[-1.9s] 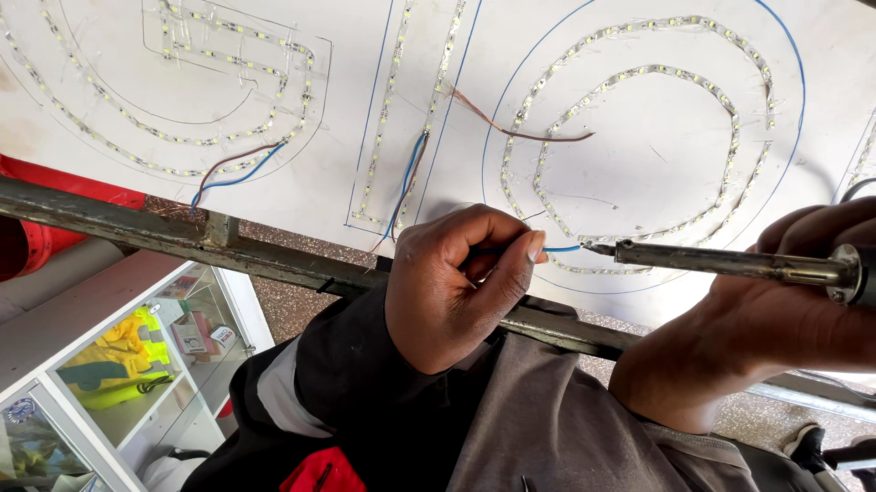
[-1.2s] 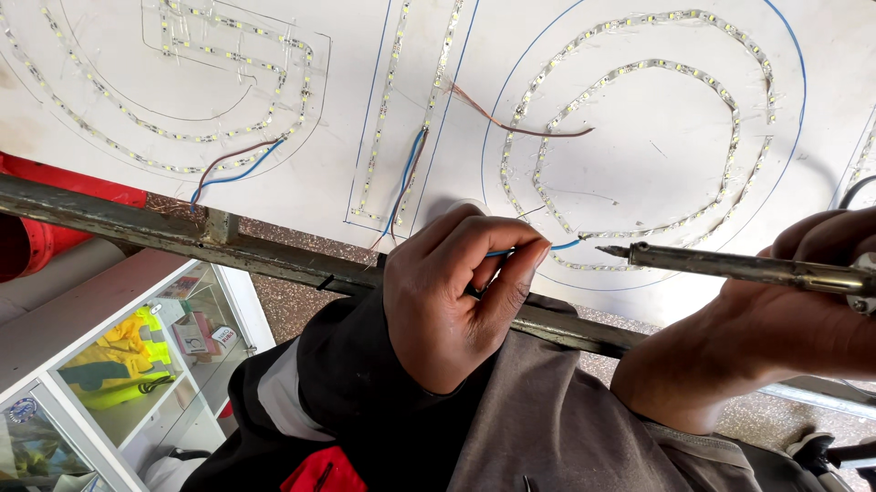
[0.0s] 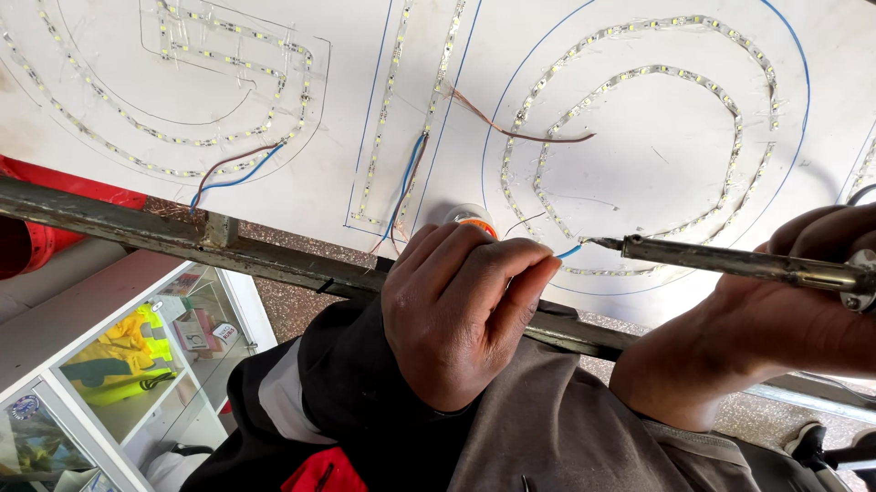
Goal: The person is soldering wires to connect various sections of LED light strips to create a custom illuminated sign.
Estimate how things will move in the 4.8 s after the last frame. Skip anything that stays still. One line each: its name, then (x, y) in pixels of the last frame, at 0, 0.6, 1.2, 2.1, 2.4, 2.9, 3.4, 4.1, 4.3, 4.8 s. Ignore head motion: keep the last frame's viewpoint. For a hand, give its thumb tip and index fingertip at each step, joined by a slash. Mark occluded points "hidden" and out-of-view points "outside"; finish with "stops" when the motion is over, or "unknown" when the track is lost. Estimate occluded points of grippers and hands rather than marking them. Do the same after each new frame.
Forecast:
blue-handled soldering iron: (814, 272) (814, 280) (815, 279) (820, 302) (817, 308) (820, 296) (834, 256) (791, 225) (748, 257) (703, 237)
short blue wire: (564, 253) (566, 251) (572, 253) (575, 255) (575, 254) (573, 252) (543, 251) (580, 258) (578, 293) (607, 327)
left hand: (550, 255)/(535, 259) (552, 252)/(534, 259) (558, 258)/(540, 261) (559, 255)/(538, 266) (561, 257)/(539, 263) (558, 255)/(536, 265) (528, 242)/(515, 264) (550, 280)/(555, 281) (554, 309)/(563, 299) (588, 337)/(590, 327)
right hand: outside/(841, 290) outside/(838, 293) outside/(842, 293) outside/(837, 316) outside/(833, 318) outside/(853, 330) outside/(853, 296) (709, 279)/(768, 261) (689, 311)/(721, 298) (619, 312)/(635, 290)

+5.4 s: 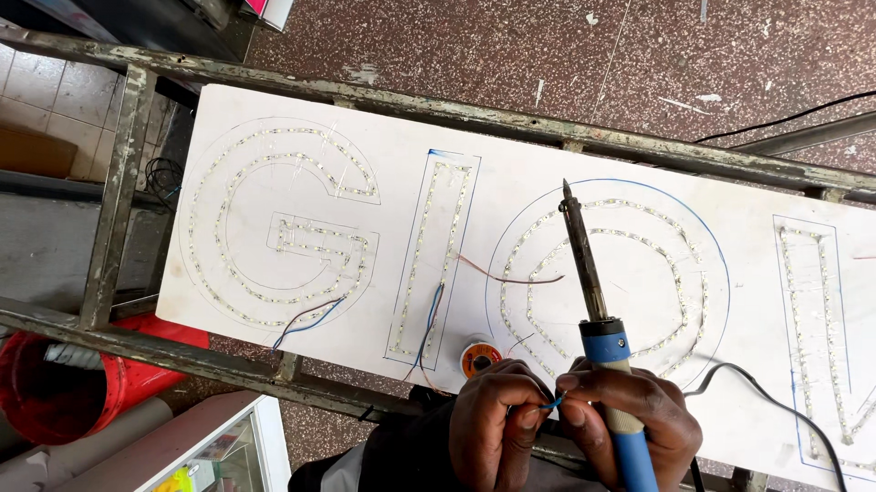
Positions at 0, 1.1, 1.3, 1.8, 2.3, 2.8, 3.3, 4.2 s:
blue-handled soldering iron: (605, 342) (726, 339) (812, 332) (734, 308) (687, 295) (681, 292) (692, 291) (835, 323)
short blue wire: (552, 405) (477, 305) (445, 307) (472, 320) (467, 315) (366, 340) hidden hidden
orange solder spool: (480, 359) (480, 359) (480, 359) (480, 359) (480, 359) (480, 359) (486, 369) (614, 219)
left hand: (534, 408)/(547, 404) (472, 319)/(470, 318) (447, 312)/(447, 307) (469, 328)/(470, 327) (458, 329)/(467, 334) (366, 338)/(364, 330) (500, 390)/(483, 352) (635, 253)/(600, 196)
right hand: (568, 399)/(568, 386) (748, 359)/(788, 349) (861, 374)/(846, 327) (783, 321)/(766, 314) (724, 304)/(714, 296) (718, 302)/(709, 296) (727, 299)/(712, 295) (874, 341)/(848, 336)

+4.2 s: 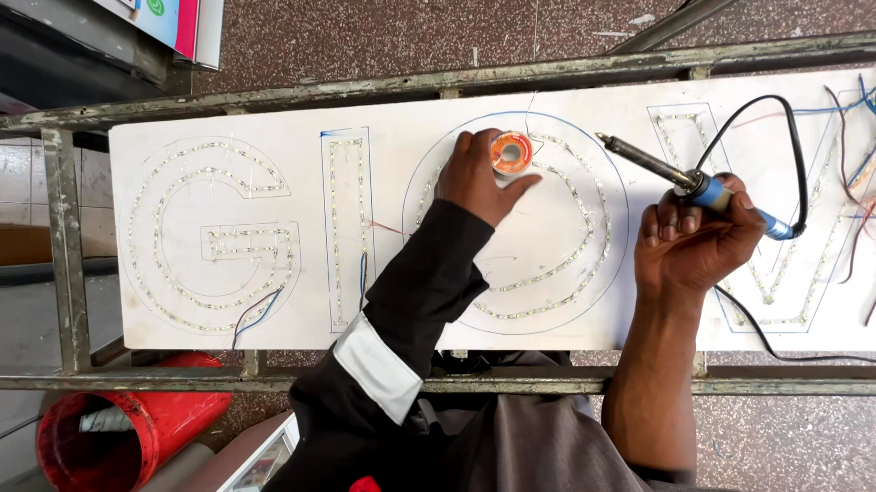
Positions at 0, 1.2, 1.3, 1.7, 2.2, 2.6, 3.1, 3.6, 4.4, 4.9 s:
blue-handled soldering iron: (704, 190) (635, 190) (634, 191) (643, 191) (680, 192) (692, 196) (718, 195) (736, 199) stops
short blue wire: hidden (412, 241) (412, 241) (428, 252) (448, 266) (431, 266) (385, 279) (383, 280) (390, 288) (403, 301)
short brown wire: (387, 228) (422, 244) (422, 240) (429, 242) (453, 248) (443, 245) (414, 280) stops
left hand: (538, 180)/(493, 135) (416, 248)/(411, 240) (415, 247)/(411, 236) (443, 257)/(445, 247) (442, 251)/(445, 258) (436, 250)/(435, 251) (393, 266)/(393, 265) (398, 266)/(389, 257) (397, 279)/(400, 270) (414, 279)/(418, 271)
right hand: (737, 196)/(717, 198) (673, 193)/(654, 192) (671, 193)/(653, 192) (679, 193)/(658, 194) (715, 197)/(691, 191) (731, 203)/(705, 190) (755, 213)/(714, 233) (773, 216)/(721, 207) stops

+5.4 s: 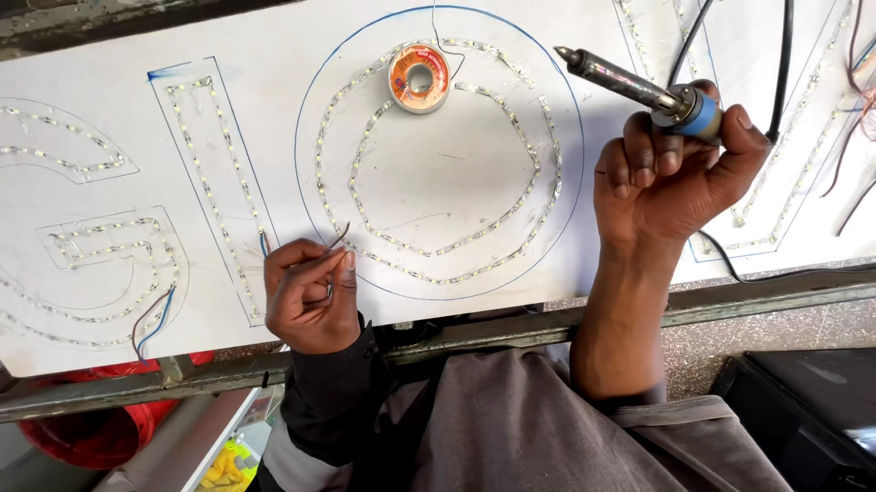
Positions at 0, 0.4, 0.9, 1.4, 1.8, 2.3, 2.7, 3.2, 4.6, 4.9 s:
blue-handled soldering iron: (684, 109) (682, 110) (662, 112) (643, 108) (633, 112) (620, 107) (611, 120) (438, 139) (363, 25) (369, 17)
short blue wire: (328, 287) (343, 240) (345, 266) (346, 293) (337, 286) (284, 270) (263, 256) (274, 264) (303, 214) (305, 214)
left hand: (348, 254)/(338, 255) (336, 246)/(337, 228) (331, 261)/(350, 231) (367, 271)/(363, 262) (360, 266)/(354, 259) (273, 284)/(306, 259) (260, 270)/(279, 265) (281, 270)/(288, 268) (306, 214)/(302, 225) (311, 206)/(303, 216)
right hand: (733, 116)/(695, 102) (725, 112)/(696, 106) (705, 112)/(673, 101) (691, 111)/(660, 116) (680, 117)/(654, 113) (664, 108)/(639, 113) (655, 106)/(629, 116) (456, 85)/(450, 114) outside outside

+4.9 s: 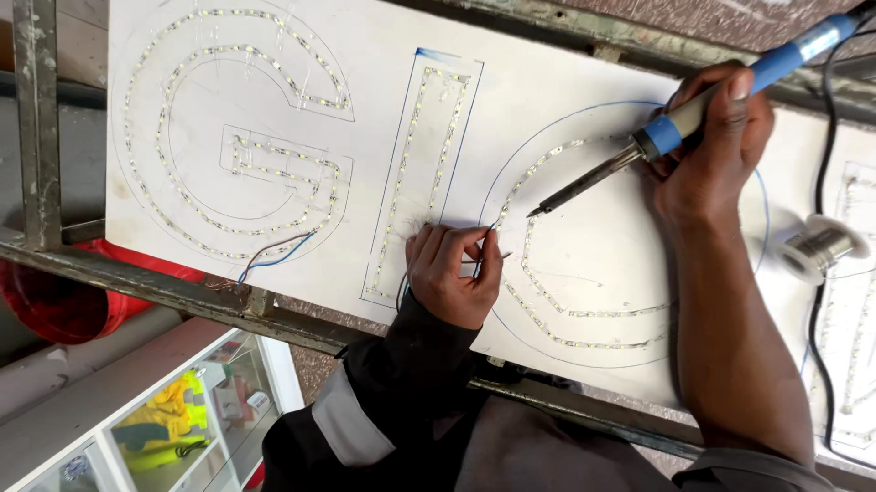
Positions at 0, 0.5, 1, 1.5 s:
blue-handled soldering iron: (673, 128) (652, 122) (649, 141) (674, 222)
short blue wire: (482, 239) (482, 251) (491, 218) (481, 223)
left hand: (487, 234)/(483, 241) (491, 230)/(484, 242) (488, 222)/(483, 217) (480, 226)/(474, 218)
right hand: (741, 78)/(687, 105) (714, 66)/(667, 102) (711, 91)/(686, 108) (763, 212)/(722, 191)

